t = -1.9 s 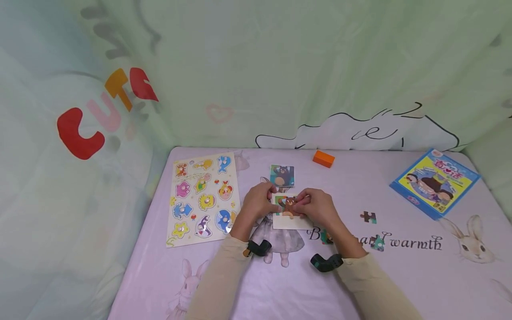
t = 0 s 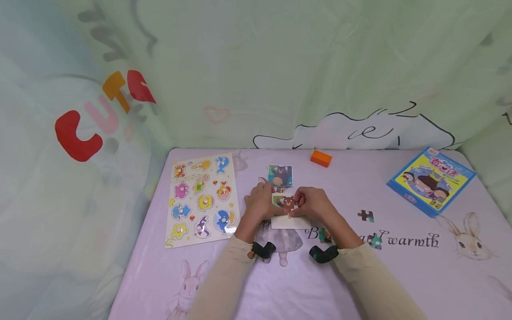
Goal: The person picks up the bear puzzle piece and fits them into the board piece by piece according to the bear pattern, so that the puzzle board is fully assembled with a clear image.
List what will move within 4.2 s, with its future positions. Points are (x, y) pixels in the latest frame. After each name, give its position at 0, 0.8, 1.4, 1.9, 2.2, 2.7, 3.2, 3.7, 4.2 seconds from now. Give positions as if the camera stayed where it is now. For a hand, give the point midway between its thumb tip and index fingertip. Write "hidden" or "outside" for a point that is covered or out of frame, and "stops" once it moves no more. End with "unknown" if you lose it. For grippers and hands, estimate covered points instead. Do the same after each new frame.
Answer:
dark brown and green puzzle piece: (366, 215) (366, 215) (366, 215) (366, 215) (366, 215) (365, 214) (363, 215) (351, 210) (331, 206)
right hand: (305, 207) (304, 202) (316, 200) (351, 203) (365, 209) (377, 215) (378, 217) (368, 210) (347, 204)

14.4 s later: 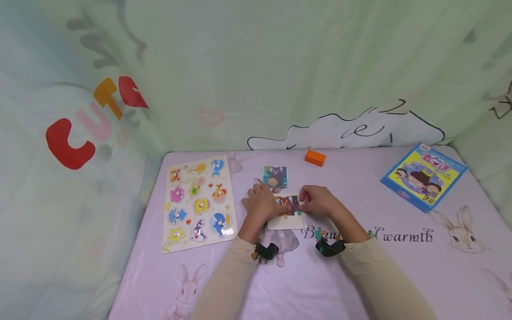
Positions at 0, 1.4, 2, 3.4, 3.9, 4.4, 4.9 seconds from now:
teal and peach puzzle piece: (320, 235) (320, 235) (320, 235) (321, 230) (321, 228) (300, 220) (279, 214)
right hand: (312, 204) (311, 206) (325, 227) (329, 230) (329, 227) (311, 215) (293, 209)

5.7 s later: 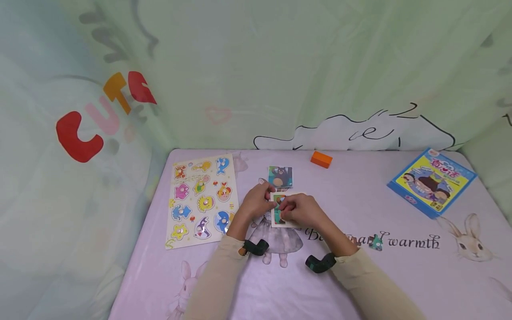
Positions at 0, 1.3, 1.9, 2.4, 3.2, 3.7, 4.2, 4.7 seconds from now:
right hand: (293, 212) (295, 212) (294, 215) (294, 216) (296, 215) (319, 211) (350, 232) (357, 235)

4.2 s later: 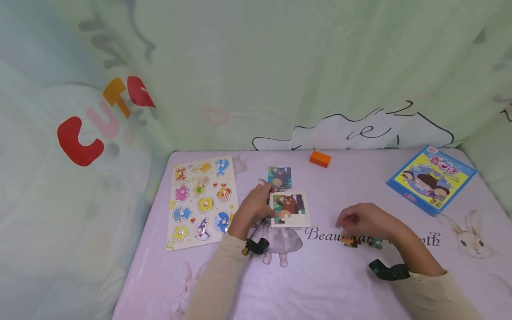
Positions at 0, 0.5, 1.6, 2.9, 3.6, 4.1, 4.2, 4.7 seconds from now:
peach and brown bear belly puzzle piece: (350, 241) (347, 236) (341, 226) (289, 215) stops
right hand: (349, 231) (357, 234) (349, 227) (304, 213) (301, 214) (303, 211) (304, 209) (307, 210)

